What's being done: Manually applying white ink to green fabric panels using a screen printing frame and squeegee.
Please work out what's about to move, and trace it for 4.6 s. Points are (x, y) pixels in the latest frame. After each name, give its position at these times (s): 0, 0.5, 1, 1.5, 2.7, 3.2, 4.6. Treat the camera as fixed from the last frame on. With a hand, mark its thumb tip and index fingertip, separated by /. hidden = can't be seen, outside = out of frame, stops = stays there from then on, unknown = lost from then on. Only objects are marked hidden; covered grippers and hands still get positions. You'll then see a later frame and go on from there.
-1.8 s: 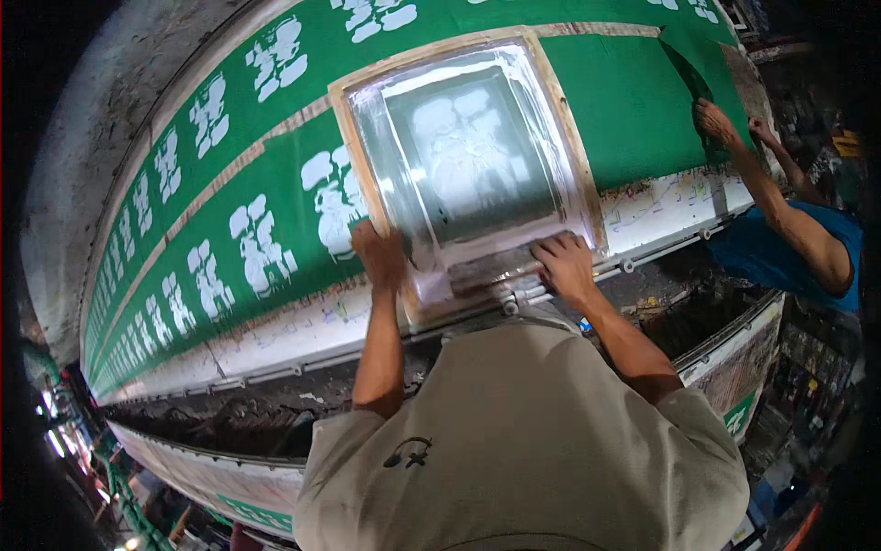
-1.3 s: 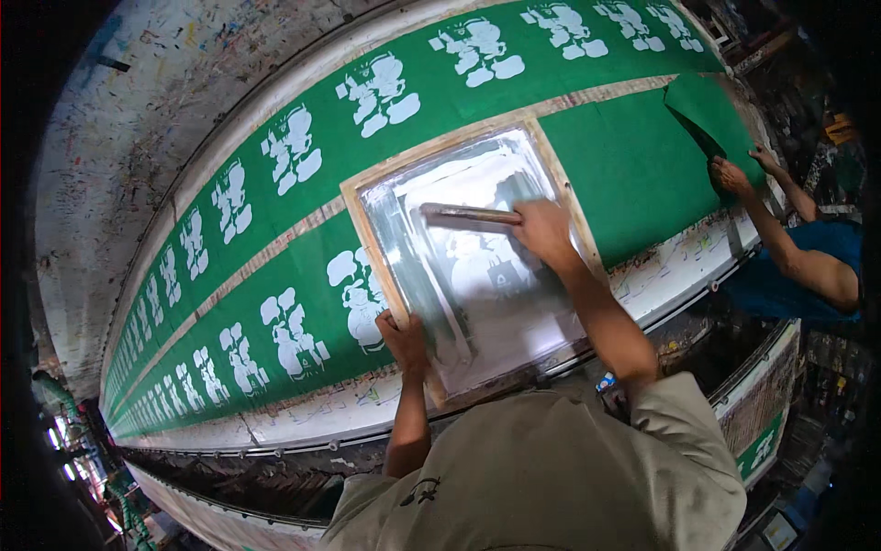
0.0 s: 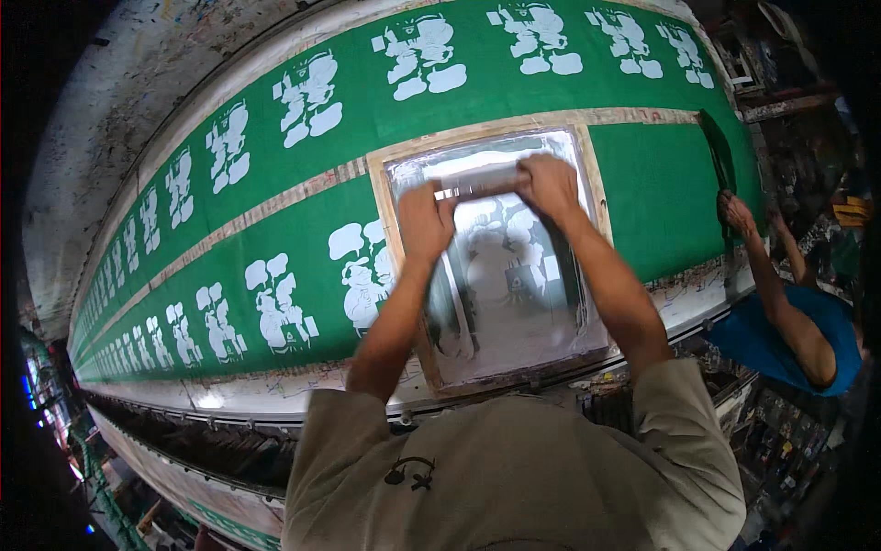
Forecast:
wooden screen printing frame: (493, 251) (493, 251) (495, 258) (542, 233) (601, 215) (596, 223) (681, 209)
wooden squeegee: (482, 183) (509, 331) (504, 263) (631, 222) (613, 268) (618, 314) (720, 217)
left hand: (453, 205)/(440, 196) (467, 343)/(456, 328) (421, 310)/(405, 307) (462, 270)/(442, 265) (595, 280)/(581, 266) (535, 267)/(518, 270) (636, 247)/(625, 239)
right hand: (522, 190)/(528, 179) (551, 330)/(548, 321) (550, 251)/(540, 237) (635, 266)/(632, 249) (635, 260)/(637, 253) (648, 310)/(643, 300) (724, 250)/(724, 240)

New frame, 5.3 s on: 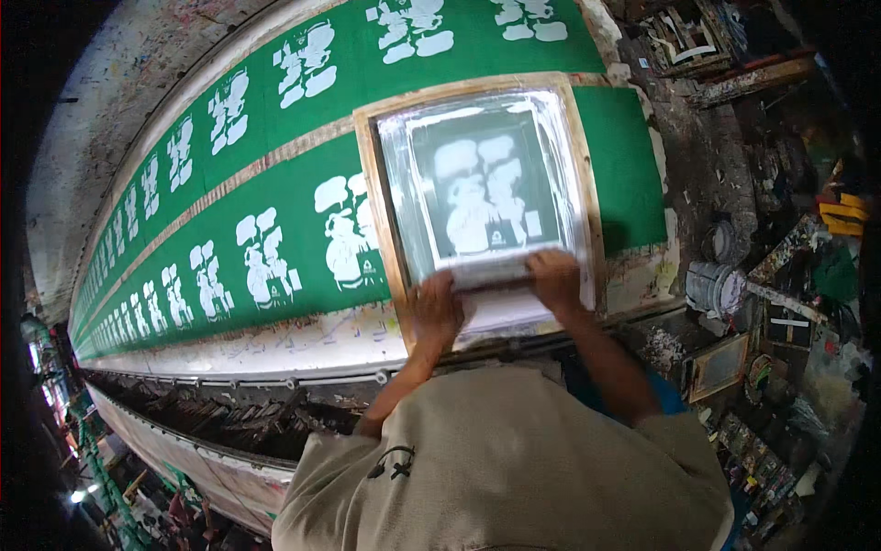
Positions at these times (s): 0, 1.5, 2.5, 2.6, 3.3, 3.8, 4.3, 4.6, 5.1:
wooden screen printing frame: (482, 204) (589, 172) (602, 185) (602, 185) (597, 192) (603, 189) (604, 186) (607, 186) (637, 178)
wooden squeegee: (493, 274) (669, 166) (589, 143) (597, 184) (610, 297) (591, 105) (608, 278) (607, 295) (618, 278)
left hand: (462, 288)/(450, 275) (512, 208)/(493, 203) (566, 149)/(552, 138) (574, 193)/(560, 180) (517, 198)/(501, 197) (524, 204)/(509, 206) (524, 198)/(506, 203) (513, 196)/(496, 193) (532, 164)/(510, 157)
right hand: (529, 272)/(530, 256) (668, 208)/(667, 197) (619, 149)/(618, 139) (626, 189)/(626, 177) (643, 291)/(638, 283) (630, 114)/(619, 104) (646, 273)/(637, 267) (633, 304)/(633, 282) (681, 217)/(689, 208)

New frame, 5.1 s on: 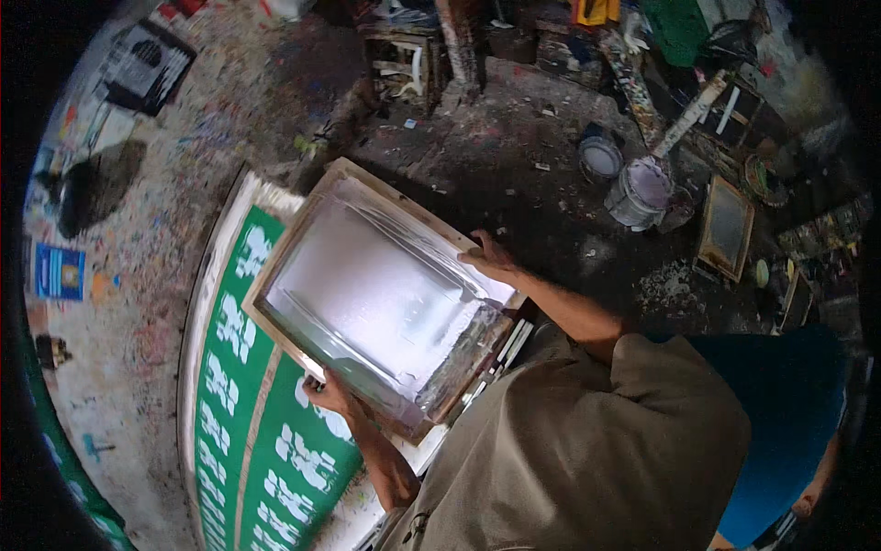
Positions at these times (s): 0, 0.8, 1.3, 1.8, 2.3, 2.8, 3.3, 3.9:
wooden screen printing frame: (385, 296) (517, 154) (538, 168) (554, 202) stops
wooden squeegee: (458, 362) (550, 245) (546, 253) (557, 268) (555, 275) (559, 277) stops
left hand: (324, 367)/(315, 372) (411, 190)/(410, 197) (451, 169)/(451, 178) (495, 194)/(499, 201) (492, 198)/(500, 202) (493, 205)/(497, 213) stops
right hand: (462, 259)/(474, 233) (601, 187)/(598, 189) (605, 228)/(605, 231) (597, 250)/(595, 256) (653, 231)/(659, 232) (671, 219)/(674, 221) (665, 225)/(669, 229) (665, 217)/(670, 216)

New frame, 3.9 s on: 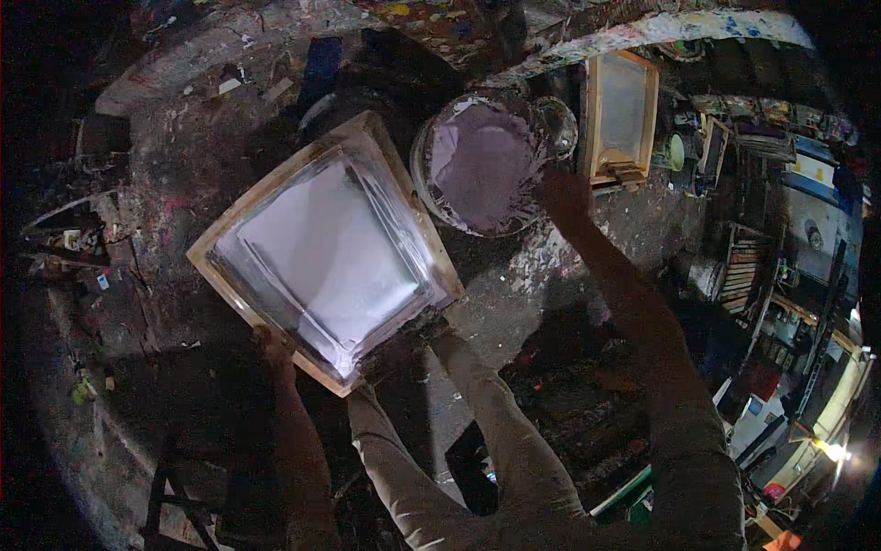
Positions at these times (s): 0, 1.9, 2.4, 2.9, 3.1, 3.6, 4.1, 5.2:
ink ladle with red handle: (523, 186) (508, 223) (426, 311) (425, 319) (436, 312) (424, 325) (509, 173) (408, 321)
left hand: (259, 341)/(261, 326) (265, 332)/(271, 328) (264, 324)/(270, 317) (261, 327)/(267, 318) (264, 321)/(272, 317) (258, 322)/(272, 316) (260, 323)/(269, 314) (265, 331)/(279, 317)
right hand: (535, 192)/(542, 180) (539, 268)/(537, 266) (464, 339)/(467, 334) (465, 342)/(468, 338) (476, 335)/(480, 333) (463, 344)/(469, 342) (527, 211)/(534, 200) (450, 346)/(455, 347)

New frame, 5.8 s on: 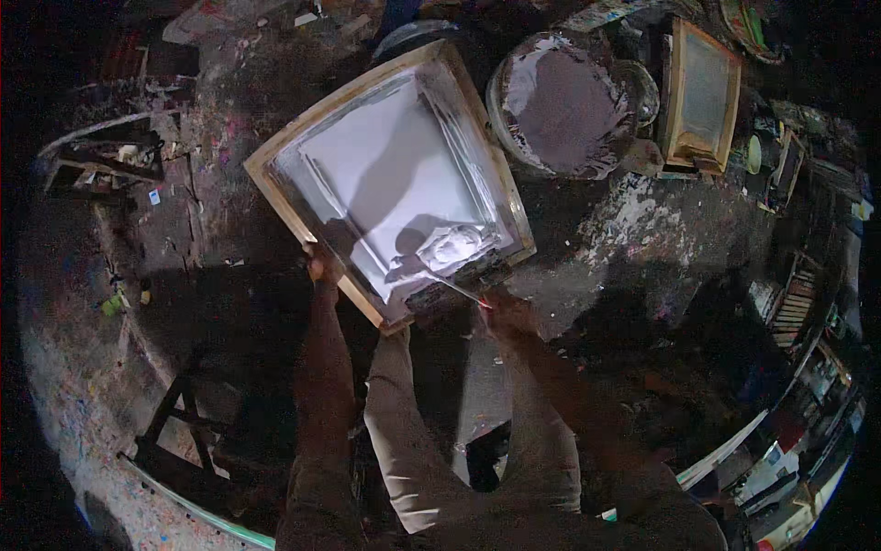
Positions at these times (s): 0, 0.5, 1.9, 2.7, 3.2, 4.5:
wooden screen printing frame: (392, 183) (393, 184) (372, 198) (703, 443) (648, 518) (608, 514)
wooden squeegee: (454, 282) (456, 288) (475, 340) (555, 550) outside outside
ink ladle with red handle: (440, 278) (471, 288) (605, 140) hidden hidden hidden
left hand: (308, 246)/(316, 235) (309, 246)/(315, 235) (260, 297)/(283, 279) (646, 441)/(595, 293) (720, 464)/(714, 444) (600, 530)/(596, 525)
right hand: (479, 306)/(483, 305) (547, 304)/(536, 305) (529, 247)/(521, 232) (656, 507)/(648, 480) outside/(582, 548) outside

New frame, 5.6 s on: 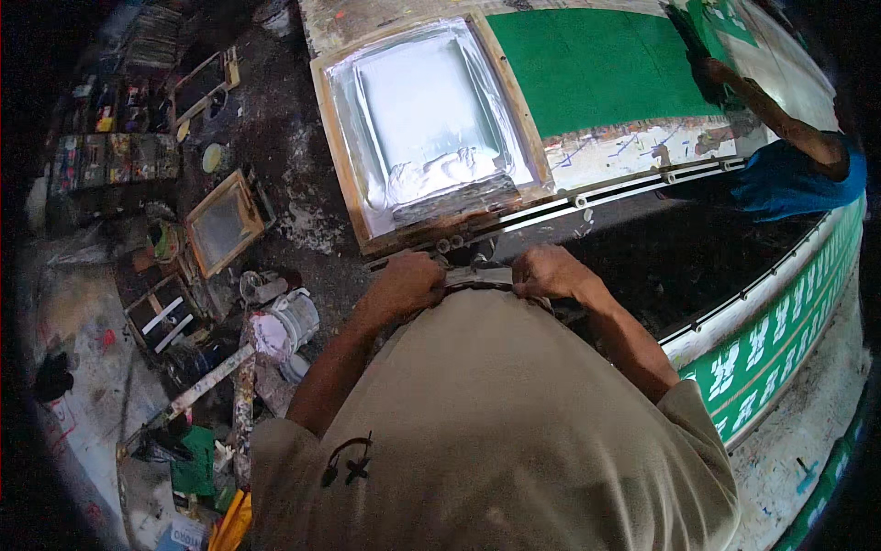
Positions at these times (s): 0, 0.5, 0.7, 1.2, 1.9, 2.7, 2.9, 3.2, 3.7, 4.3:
wooden screen printing frame: (432, 131) (432, 131) (432, 131) (432, 131) (432, 131) (432, 131) (432, 131) (432, 131) (427, 132) (417, 121)
wooden squeegee: (454, 201) (454, 201) (454, 201) (454, 201) (442, 207) (430, 176) (452, 176) (434, 174) (432, 188) (437, 185)
left hand: (435, 294)/(431, 285) (429, 286)/(426, 281) (425, 278)/(421, 276) (413, 277)/(409, 278) (403, 289)/(401, 287) (390, 299)/(392, 288) (390, 296)/(391, 289) (369, 255)/(367, 258) (350, 140)/(334, 149) (344, 145)/(334, 149)
right hand: (520, 292)/(523, 283) (534, 282)/(539, 276) (534, 279)/(540, 272) (519, 270)/(525, 270) (488, 216)/(484, 196) (470, 168)/(469, 160) (482, 169)/(479, 161) (473, 170)/(469, 161) (479, 181)/(471, 169) (475, 177)/(466, 157)

